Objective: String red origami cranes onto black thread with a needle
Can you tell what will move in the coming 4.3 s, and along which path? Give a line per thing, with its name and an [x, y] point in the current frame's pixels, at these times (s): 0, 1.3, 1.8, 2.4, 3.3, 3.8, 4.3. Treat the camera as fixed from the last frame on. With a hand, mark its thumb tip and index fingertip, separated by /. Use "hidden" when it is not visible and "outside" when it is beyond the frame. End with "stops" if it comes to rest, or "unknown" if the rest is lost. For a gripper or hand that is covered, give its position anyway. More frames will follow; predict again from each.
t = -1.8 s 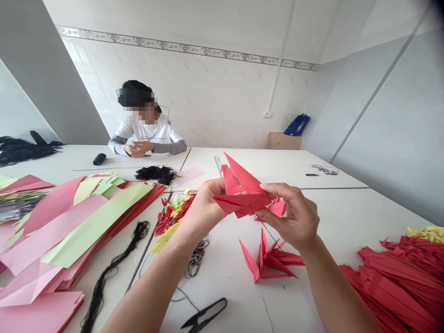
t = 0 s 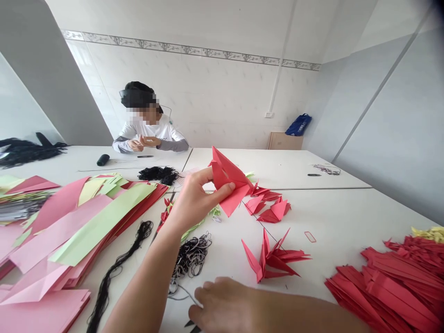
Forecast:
red origami crane: [230, 181] [246, 197] stops
black thread snips: [194, 325] [269, 206] [269, 206] [269, 206] [268, 206] stops
left hand: [235, 184]/[234, 186] [241, 188]/[247, 192] [239, 187]/[242, 193] [241, 189]/[240, 197] [240, 189]/[241, 197] [240, 188]/[238, 199] [239, 189]/[239, 200]
right hand: outside/[197, 314] [266, 209]/[266, 202] [265, 208]/[264, 203] [266, 207]/[265, 203] [267, 207]/[263, 205] [266, 206]/[262, 202] [265, 206]/[261, 199]

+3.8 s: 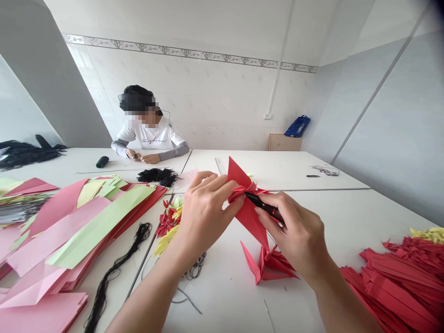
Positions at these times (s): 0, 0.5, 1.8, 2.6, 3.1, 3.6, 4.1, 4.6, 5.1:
left hand: [237, 190]/[236, 201] [236, 191]/[236, 201] [238, 191]/[238, 200] [239, 192]/[241, 199] [237, 192]/[241, 199] [241, 196]/[241, 205] stops

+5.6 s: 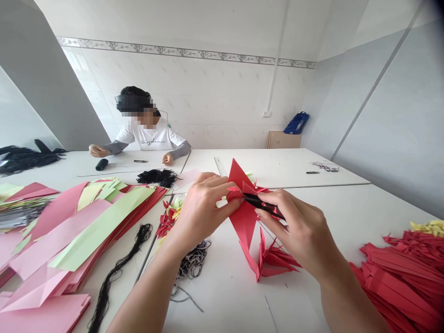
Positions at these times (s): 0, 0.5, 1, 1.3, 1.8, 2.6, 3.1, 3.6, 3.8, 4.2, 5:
red origami crane: [241, 200] [241, 201] [241, 198] [230, 185] [231, 187] [247, 197] [251, 201] [246, 207] [244, 207] [255, 210] [256, 233]
string of red origami cranes: [267, 260] [267, 260] [267, 260] [267, 260] [267, 260] [267, 260] [267, 260] [243, 246] [231, 238] [245, 230] [274, 256]
black thread snips: [263, 205] [263, 205] [273, 205] [224, 300] [217, 307] [209, 317] stops
left hand: [239, 196]/[240, 201] [239, 196]/[238, 203] [237, 194]/[237, 200] [228, 184]/[223, 194] [229, 185]/[220, 196] [241, 195]/[238, 204] [246, 199]/[241, 207] [239, 203]/[237, 211] [238, 202]/[235, 212] [237, 203]/[240, 209] [258, 203]/[262, 204]
right hand: [263, 209]/[261, 204] [263, 209]/[259, 204] [267, 214]/[265, 203] [228, 315]/[225, 295] outside/[203, 329] [260, 201]/[251, 203] [256, 197]/[257, 206] [346, 175]/[337, 179] [396, 169]/[380, 174] [372, 161]/[365, 166] [266, 195]/[272, 196]

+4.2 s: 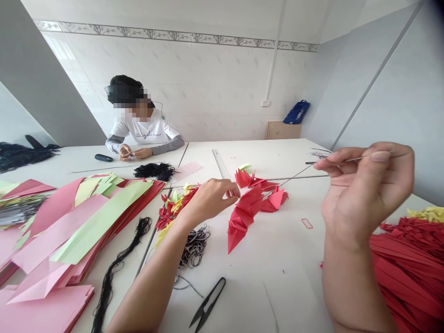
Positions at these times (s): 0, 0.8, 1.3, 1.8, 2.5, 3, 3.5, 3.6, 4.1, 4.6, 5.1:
red origami crane: [251, 202] [252, 224] [252, 223] [251, 222] [253, 222] [251, 226] [243, 229] [243, 228] [247, 226] stops
string of red origami cranes: [240, 222] [269, 248] [269, 247] [269, 247] [270, 247] [267, 253] [257, 256] [257, 256] [262, 251] stops
left hand: [234, 195]/[237, 201] [254, 194]/[258, 196] [255, 195]/[254, 199] [249, 195]/[247, 203] [247, 193]/[245, 202] [252, 196]/[252, 197] [250, 197]/[253, 202] [249, 195]/[252, 201] [249, 194]/[253, 195] [245, 192]/[250, 196] [243, 189]/[246, 192]
right hand: [375, 148]/[367, 153] [262, 186]/[268, 187] [261, 188]/[269, 191] [261, 189]/[267, 194] [257, 185]/[265, 192] [255, 190]/[261, 196] [254, 191]/[261, 198] [255, 190]/[263, 196] stops

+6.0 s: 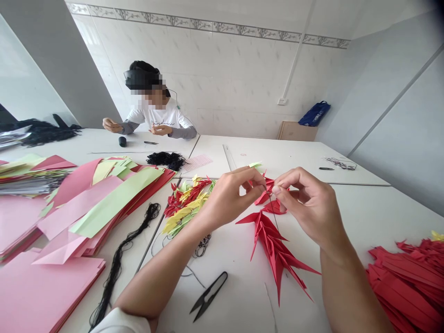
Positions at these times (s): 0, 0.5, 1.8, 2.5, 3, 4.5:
red origami crane: [260, 223] [262, 222] [262, 228] [250, 186] [300, 168] hidden
string of red origami cranes: [277, 252] [277, 251] [251, 237] [236, 214] [290, 202] outside
left hand: [261, 188]/[265, 192] [267, 186]/[271, 182] [266, 182]/[270, 202] [229, 152]/[238, 138] [294, 220]/[308, 203] [389, 300]/[407, 278]
right hand: [274, 187]/[283, 196] [277, 179]/[285, 186] [363, 160]/[369, 166] [286, 128]/[279, 152] [423, 33]/[378, 85] outside

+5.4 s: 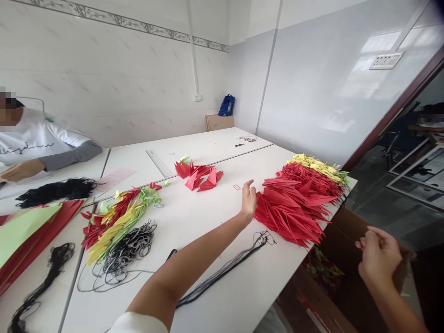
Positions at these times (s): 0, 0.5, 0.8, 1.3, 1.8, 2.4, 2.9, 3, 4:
string of red origami cranes: [286, 202] [286, 209] [286, 205] [286, 207] [286, 210] [290, 213] stops
long bundle of black threads: [225, 268] [225, 268] [225, 268] [225, 268] [225, 268] [225, 268] [237, 285] [223, 293] [192, 316]
left hand: [252, 190]/[256, 182] [263, 196]/[260, 196] [262, 188]/[257, 192] [260, 191]/[256, 194] [259, 197]/[258, 197] [247, 214]/[250, 210] [224, 297]/[226, 297] [206, 286]/[207, 290] outside
right hand: [360, 232]/[364, 231] [322, 230]/[321, 234] [330, 227]/[328, 231] [315, 229]/[314, 234] [329, 237]/[332, 247] [367, 238]/[370, 230] [256, 255]/[258, 261] [257, 257]/[260, 264] [256, 244]/[259, 249]

